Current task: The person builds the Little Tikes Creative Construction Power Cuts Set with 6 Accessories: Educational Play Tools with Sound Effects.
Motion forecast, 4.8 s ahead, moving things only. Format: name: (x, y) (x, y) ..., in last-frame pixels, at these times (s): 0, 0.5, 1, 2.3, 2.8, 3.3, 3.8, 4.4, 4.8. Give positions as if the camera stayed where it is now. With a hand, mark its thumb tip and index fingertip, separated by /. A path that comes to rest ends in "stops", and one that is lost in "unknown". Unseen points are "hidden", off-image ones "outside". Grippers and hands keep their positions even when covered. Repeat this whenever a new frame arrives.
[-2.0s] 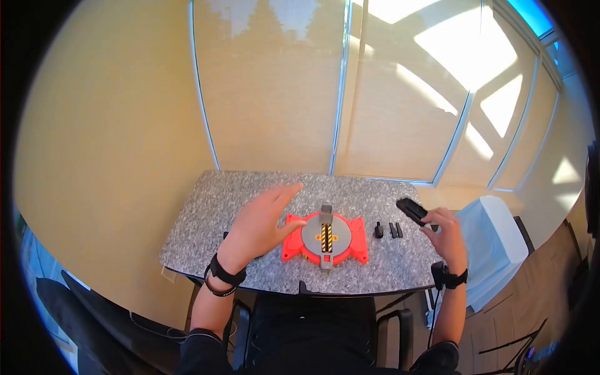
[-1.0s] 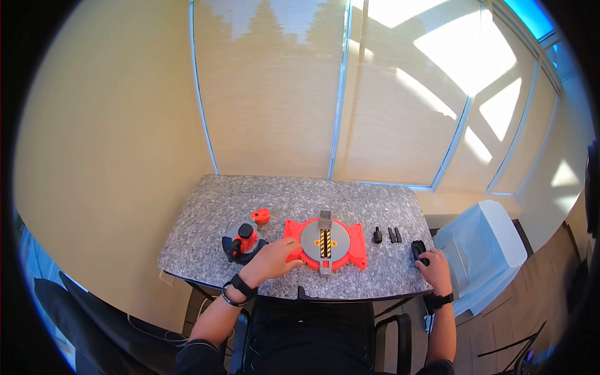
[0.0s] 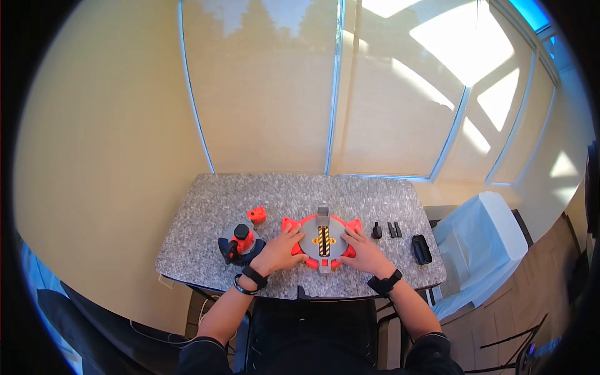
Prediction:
black screw-in knob: (377, 232) (377, 232) (377, 232) hidden hidden (377, 229) (376, 239) (363, 272) (358, 274)
left hand: (306, 258)/(303, 230) (305, 254)/(303, 230) (305, 254)/(303, 230) (299, 266)/(300, 238) (308, 274)/(304, 250) (303, 276)/(298, 245) stops
right hand: (339, 259)/(344, 233) (338, 259)/(344, 233) (338, 259)/(344, 233) (350, 241)/(345, 220) (350, 238)/(346, 224) (373, 234)/(379, 224) (373, 243)/(375, 231) (359, 279)/(360, 264) (355, 282)/(356, 267)

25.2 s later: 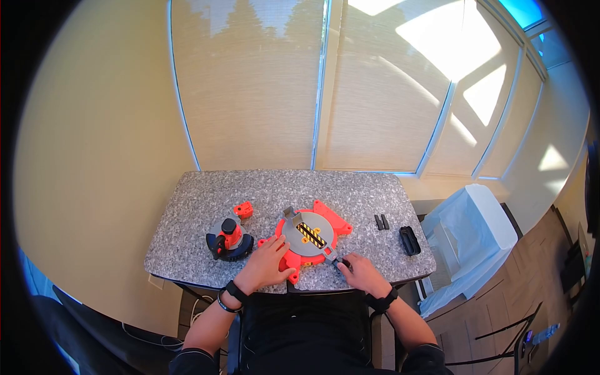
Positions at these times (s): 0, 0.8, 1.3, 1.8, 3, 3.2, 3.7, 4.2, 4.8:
right hand: (338, 265)/(344, 260) (337, 265)/(343, 259) (339, 261)/(344, 260) (339, 259)/(345, 261) (344, 229)/(337, 217) (345, 232)/(340, 219) (343, 246)/(345, 231) (341, 248)/(344, 234) (364, 224)/(366, 218)

